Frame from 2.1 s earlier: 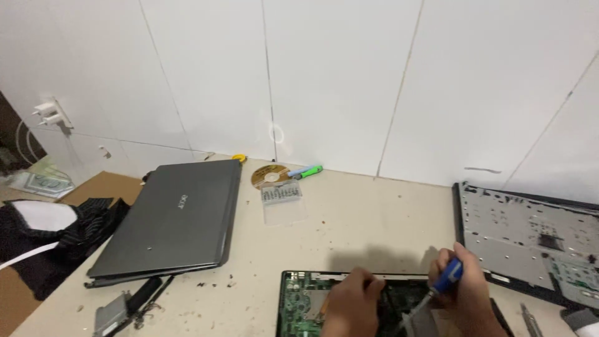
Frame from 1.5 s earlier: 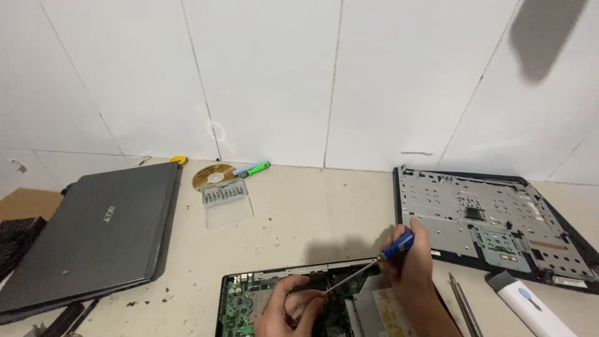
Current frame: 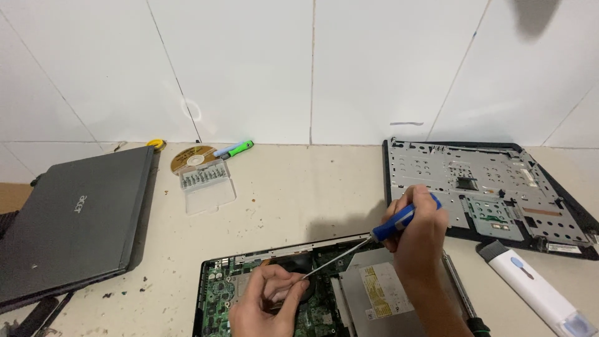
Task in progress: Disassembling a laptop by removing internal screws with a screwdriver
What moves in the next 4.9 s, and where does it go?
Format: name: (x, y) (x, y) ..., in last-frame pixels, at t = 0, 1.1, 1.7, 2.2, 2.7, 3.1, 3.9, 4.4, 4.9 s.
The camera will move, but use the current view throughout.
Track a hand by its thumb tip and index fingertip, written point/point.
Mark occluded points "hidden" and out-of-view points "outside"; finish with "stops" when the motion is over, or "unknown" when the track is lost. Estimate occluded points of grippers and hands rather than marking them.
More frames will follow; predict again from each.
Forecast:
blue-handled screwdriver: (376, 235) (372, 236) (372, 237) (367, 243) (369, 242) (373, 241) (367, 243) (366, 243) (382, 249)
left hand: (303, 280)/(290, 277) (306, 281)/(293, 280) (306, 283)/(293, 277) (305, 288)/(294, 279) (306, 286)/(297, 262) (308, 287)/(299, 265) (307, 291)/(306, 276) (311, 295)/(311, 284) (313, 319)/(306, 304)
right hand: (416, 188)/(401, 212) (413, 192)/(396, 212) (412, 191)/(397, 216) (394, 197)/(387, 218) (400, 196)/(389, 219) (406, 193)/(392, 222) (396, 198)/(386, 223) (393, 199)/(390, 214) (410, 196)/(402, 221)

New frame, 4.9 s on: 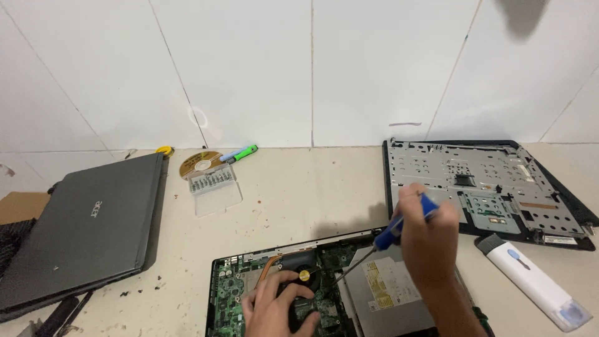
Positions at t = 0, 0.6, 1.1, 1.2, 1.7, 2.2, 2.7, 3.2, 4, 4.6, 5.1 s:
blue-handled screwdriver: (381, 242) (364, 257) (361, 258) (360, 258) (345, 241) (310, 235) (323, 241) (320, 253) (316, 275) (340, 268) (327, 271)
left hand: (319, 312)/(312, 299) (322, 312)/(312, 299) (321, 314)/(311, 300) (322, 314)/(312, 299) (320, 306)/(317, 294) (308, 283)/(300, 305) (310, 285)/(329, 295) (329, 288)/(330, 282) (321, 286)/(328, 295) (337, 290)/(337, 273) (320, 285)/(329, 279)
right hand: (406, 192)/(399, 216) (379, 204)/(387, 241) (374, 206)/(385, 242) (372, 207)/(385, 243) (318, 227)/(345, 248) (282, 243)/(314, 242) (299, 262)/(312, 205) (295, 255)/(324, 237) (345, 240)/(331, 255) (337, 248)/(380, 254) (352, 229)/(345, 249)

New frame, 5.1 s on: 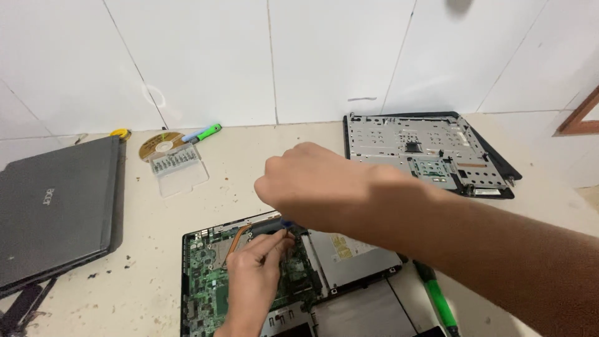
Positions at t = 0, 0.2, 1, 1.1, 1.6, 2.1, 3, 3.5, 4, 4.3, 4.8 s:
left hand: (284, 242)/(292, 236) (282, 243)/(293, 240) (285, 248)/(293, 248) (282, 250)/(297, 244) (277, 242)/(286, 244) (282, 248)/(294, 245) (277, 256)/(274, 267) (275, 251)/(278, 260) (279, 254)/(285, 261) (281, 252)/(280, 265) (280, 251)/(279, 261)
right hand: (307, 185)/(301, 203) (287, 206)/(286, 209) (280, 207)/(276, 218) (293, 218)/(289, 229) (286, 214)/(286, 232) (294, 225)/(293, 231) (260, 226)/(257, 227) (280, 221)/(274, 229) (291, 216)/(294, 238) (297, 226)/(302, 239) (288, 219)/(301, 239)

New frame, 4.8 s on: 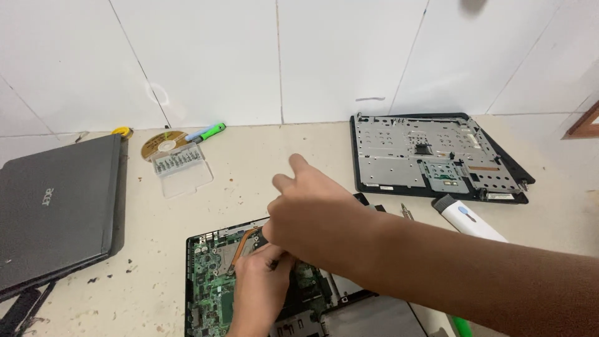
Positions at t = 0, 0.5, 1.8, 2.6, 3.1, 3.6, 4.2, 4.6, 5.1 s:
blue-handled screwdriver: hidden hidden hidden hidden hidden (391, 254) (463, 247) stops
left hand: (289, 255)/(288, 267) (287, 257)/(279, 277) (292, 255)/(274, 274) (297, 250)/(305, 253) (266, 236)/(284, 249) (270, 240)/(288, 251) (295, 249)/(284, 270) (311, 285)/(294, 265) (309, 287)/(293, 264)
right hand: (301, 224)/(315, 246) (301, 231)/(299, 246) (302, 238)/(298, 246) (330, 239)/(310, 231) (310, 232)/(312, 251) (385, 250)/(406, 272) (472, 244)/(450, 262) (468, 248)/(448, 266) (466, 248)/(446, 267)

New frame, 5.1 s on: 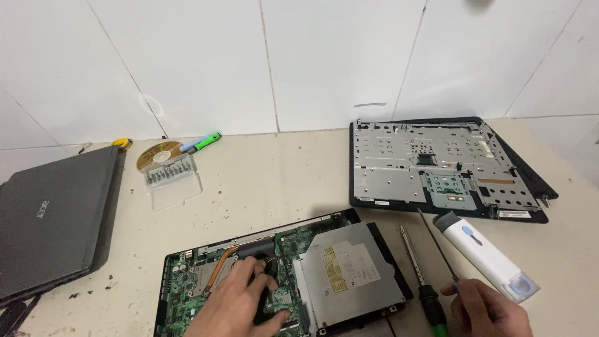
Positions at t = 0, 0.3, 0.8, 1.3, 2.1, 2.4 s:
blue-handled screwdriver: (455, 278) (454, 277) (458, 287) (449, 282) (364, 221) (362, 217)
left hand: (287, 315)/(272, 288) (286, 314)/(272, 286) (325, 287)/(298, 297) (316, 288)/(300, 295) (251, 287)/(271, 268) (270, 305)/(275, 272)
right hand: (463, 278)/(440, 298) (465, 277)/(442, 296) (442, 283)/(435, 291) (426, 278)/(435, 291) (357, 253)/(378, 249) (353, 253)/(378, 239)

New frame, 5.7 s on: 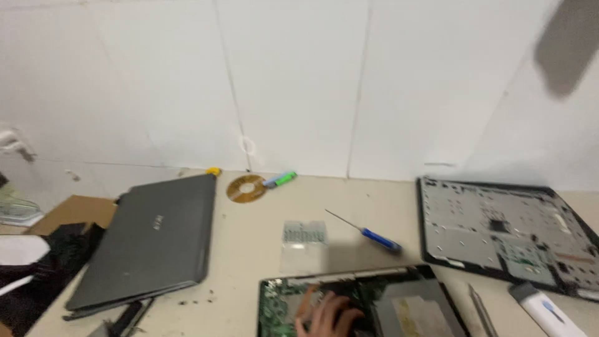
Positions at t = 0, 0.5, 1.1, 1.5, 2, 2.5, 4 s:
blue-handled screwdriver: (367, 233) (367, 233) (367, 233) (367, 233) (372, 240) (415, 238) (394, 291)
left hand: (354, 315)/(362, 314) outside/(367, 322) outside/(367, 324) outside/(363, 320) outside/(363, 322) (360, 336)/(366, 320) (295, 274)/(303, 262)

